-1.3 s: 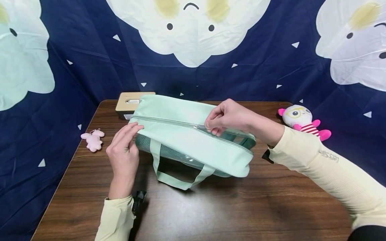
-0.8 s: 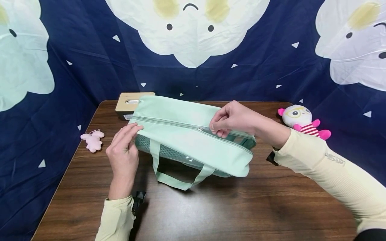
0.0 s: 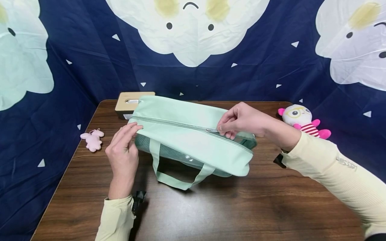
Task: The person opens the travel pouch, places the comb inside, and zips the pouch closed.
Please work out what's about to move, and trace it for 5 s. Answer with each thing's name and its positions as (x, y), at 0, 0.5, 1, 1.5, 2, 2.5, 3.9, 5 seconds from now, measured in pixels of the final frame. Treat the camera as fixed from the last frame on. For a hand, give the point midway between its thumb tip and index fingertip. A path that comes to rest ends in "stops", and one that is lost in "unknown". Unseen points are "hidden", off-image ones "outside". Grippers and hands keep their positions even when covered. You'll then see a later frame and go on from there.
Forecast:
right hand: (215, 130) (221, 132) (229, 134) (236, 138) (242, 140) (247, 142) (259, 148) (262, 153)

